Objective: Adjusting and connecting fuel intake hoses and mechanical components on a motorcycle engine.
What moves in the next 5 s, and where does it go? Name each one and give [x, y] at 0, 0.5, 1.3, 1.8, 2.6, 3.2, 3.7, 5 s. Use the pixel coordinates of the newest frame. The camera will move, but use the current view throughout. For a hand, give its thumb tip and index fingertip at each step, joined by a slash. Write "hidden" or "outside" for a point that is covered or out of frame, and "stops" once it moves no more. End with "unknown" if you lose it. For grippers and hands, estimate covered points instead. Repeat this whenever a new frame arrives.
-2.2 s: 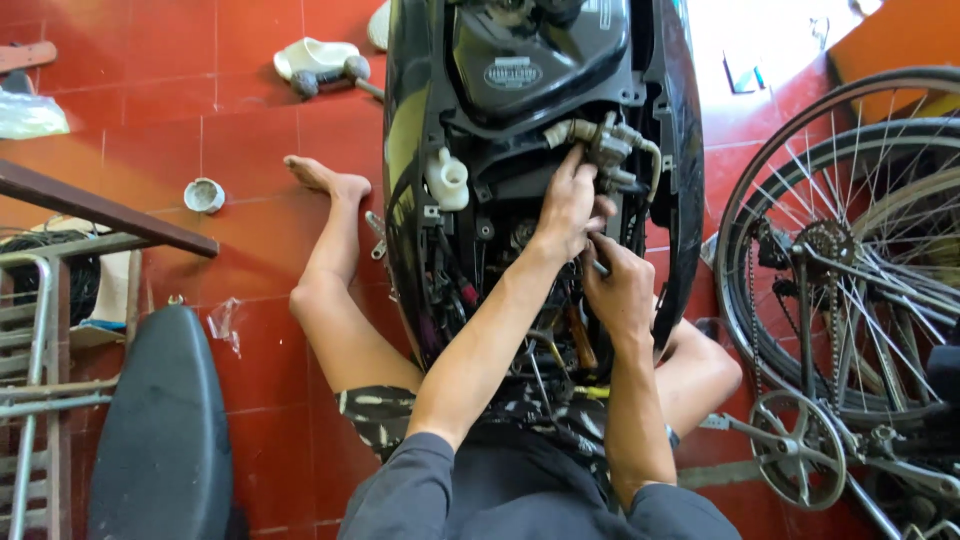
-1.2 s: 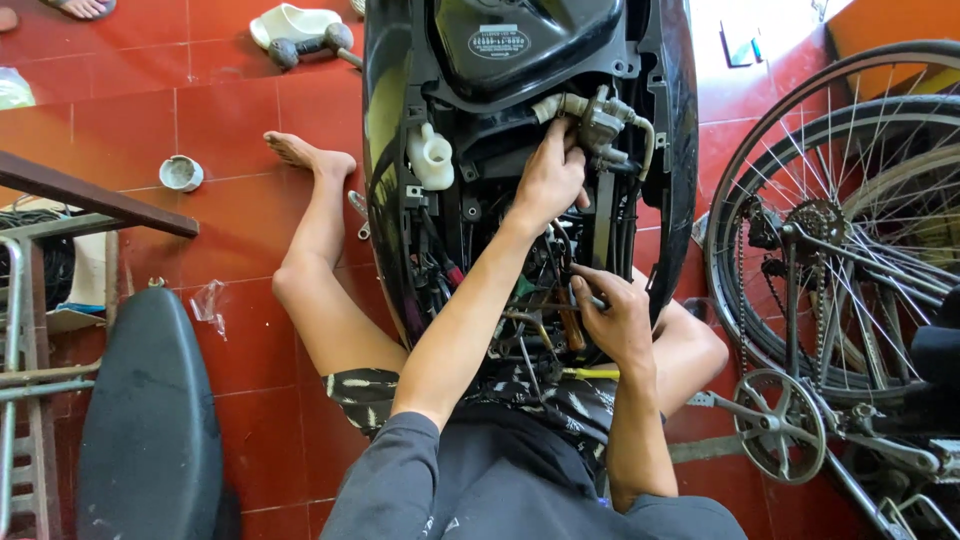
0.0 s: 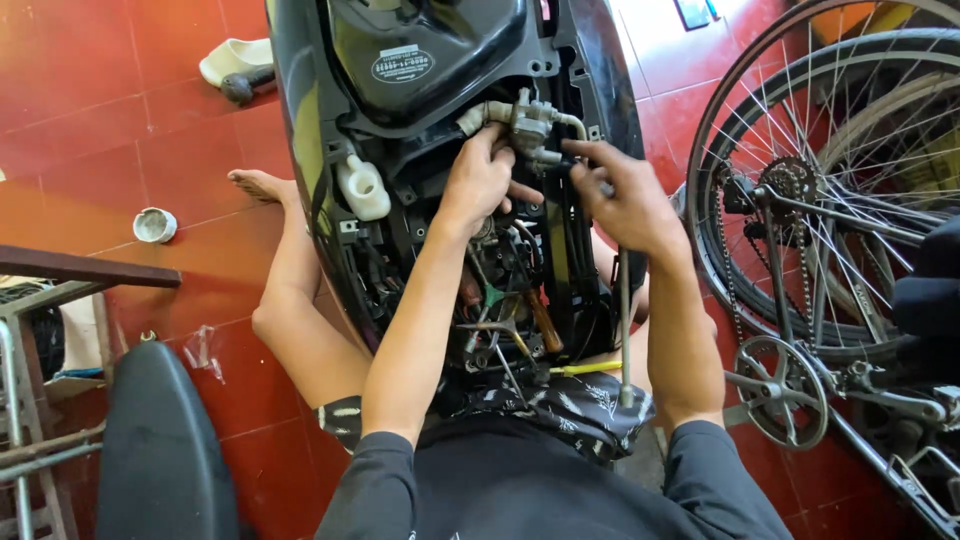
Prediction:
metal T-handle socket wrench: [624, 293] [590, 270] [580, 231] [577, 218] [586, 215] [585, 223] stops
gray metal fuel valve with hoses: [531, 126] [531, 128] [537, 113] [532, 99] [536, 99] [537, 103] [534, 106] [532, 114]
left hand: [505, 154]/[519, 134] [506, 149]/[526, 138] [507, 144]/[523, 127] [506, 135]/[518, 122] [505, 137]/[530, 106] [497, 136]/[522, 106] [493, 136]/[528, 118] [500, 139]/[528, 117]
right hand: [577, 172]/[564, 145] [578, 184]/[557, 141] [572, 122]/[557, 121] [571, 122]/[550, 113] [579, 114]/[561, 106] [576, 122]/[561, 109] [580, 126]/[563, 115] [575, 132]/[562, 125]

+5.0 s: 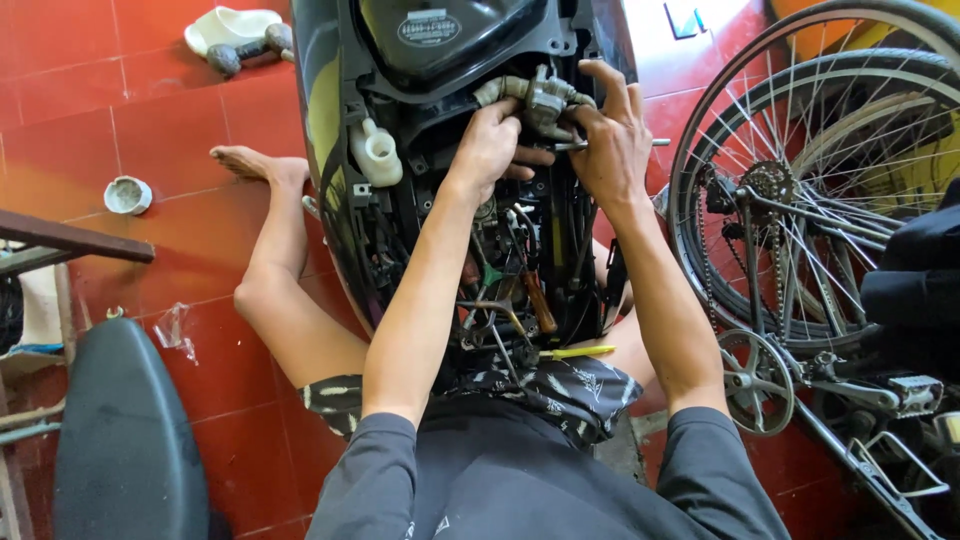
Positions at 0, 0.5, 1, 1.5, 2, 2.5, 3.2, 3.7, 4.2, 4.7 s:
metal T-handle socket wrench: [591, 219] [588, 224] [586, 221] [587, 221] [632, 221] [700, 189] [665, 145] [704, 154] [676, 192] [664, 161]
left hand: [513, 124]/[542, 105] [508, 128]/[537, 109] [507, 124]/[533, 123] [522, 132]/[532, 114] [560, 115]/[539, 135] [547, 94]/[550, 127] [549, 93]/[545, 124] [551, 107]/[544, 137] [547, 107]/[540, 134] [546, 103]/[544, 148]
right hand: [586, 123]/[575, 115] [589, 121]/[578, 115] [580, 124]/[572, 118] [581, 117]/[572, 112] [683, 132]/[670, 106] [844, 127]/[743, 141] [706, 172]/[710, 153] [756, 189]/[759, 163] [718, 228]/[723, 203] [688, 169]/[686, 166]

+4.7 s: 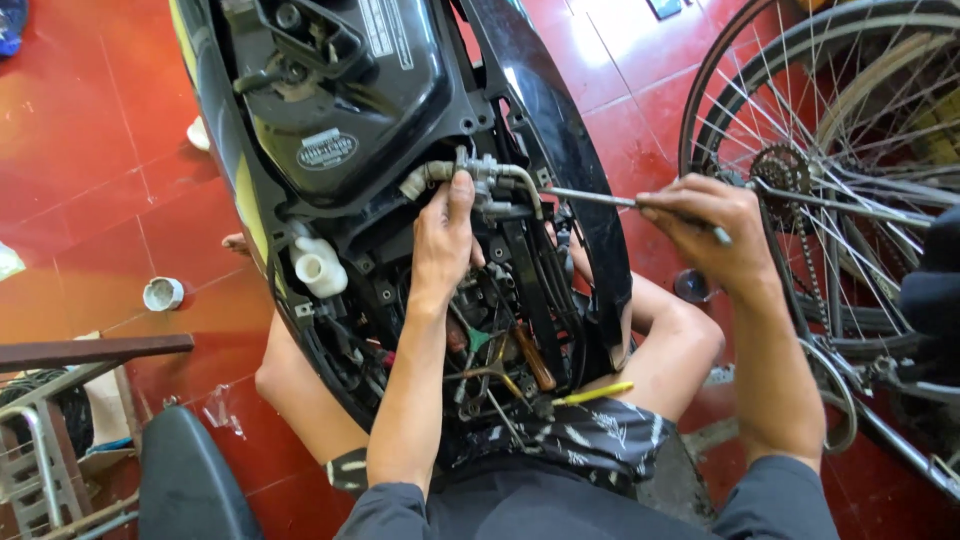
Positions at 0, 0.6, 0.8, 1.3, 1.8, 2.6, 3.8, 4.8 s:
right hand: [645, 205]/[640, 204] [649, 195]/[638, 193] [658, 191]/[641, 192] [660, 190]/[636, 184] [674, 157]/[650, 168] [741, 166]/[745, 166] [716, 188]/[736, 137] [689, 200]/[682, 226]

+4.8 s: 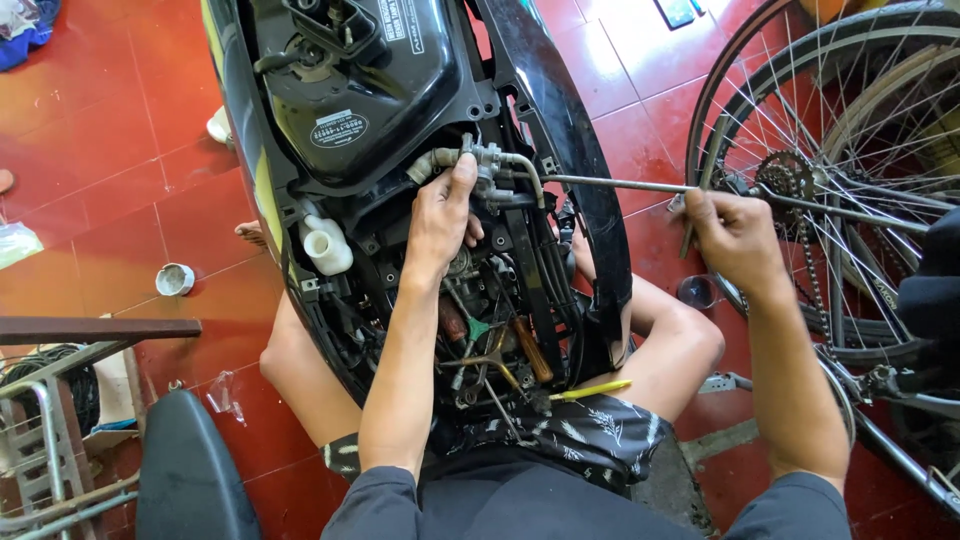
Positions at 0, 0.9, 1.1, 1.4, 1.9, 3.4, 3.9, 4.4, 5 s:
right hand: [688, 193]/[681, 219] [652, 190]/[672, 182] [650, 181]/[668, 183] [659, 189]/[678, 179] [663, 180]/[663, 172] [677, 184]/[599, 181] [671, 166]/[594, 170] [661, 164]/[606, 171] [719, 172]/[638, 194]

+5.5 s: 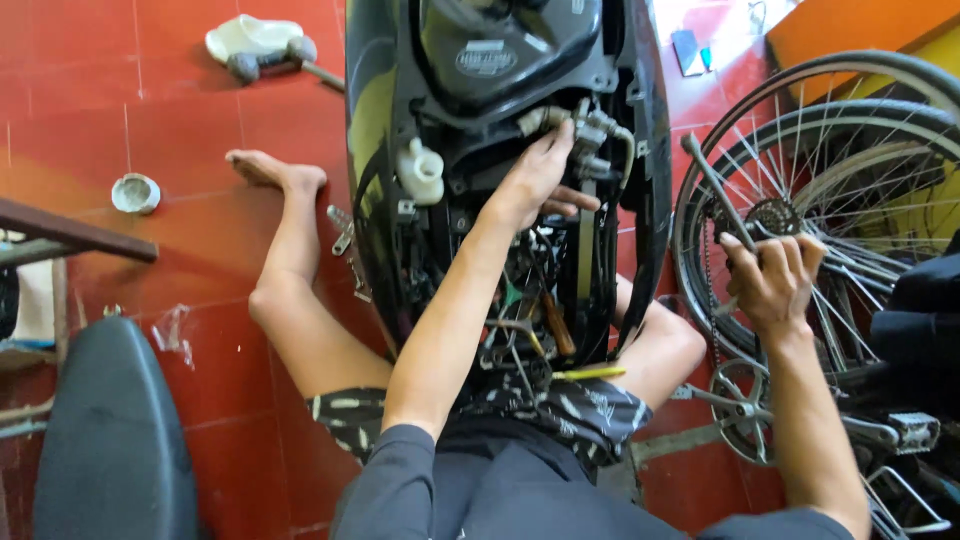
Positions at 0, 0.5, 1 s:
metal T-handle socket wrench: [720, 195] [656, 176] [670, 206]
right hand: [718, 252]/[724, 239] [689, 235]/[699, 197] [716, 249]/[707, 224]

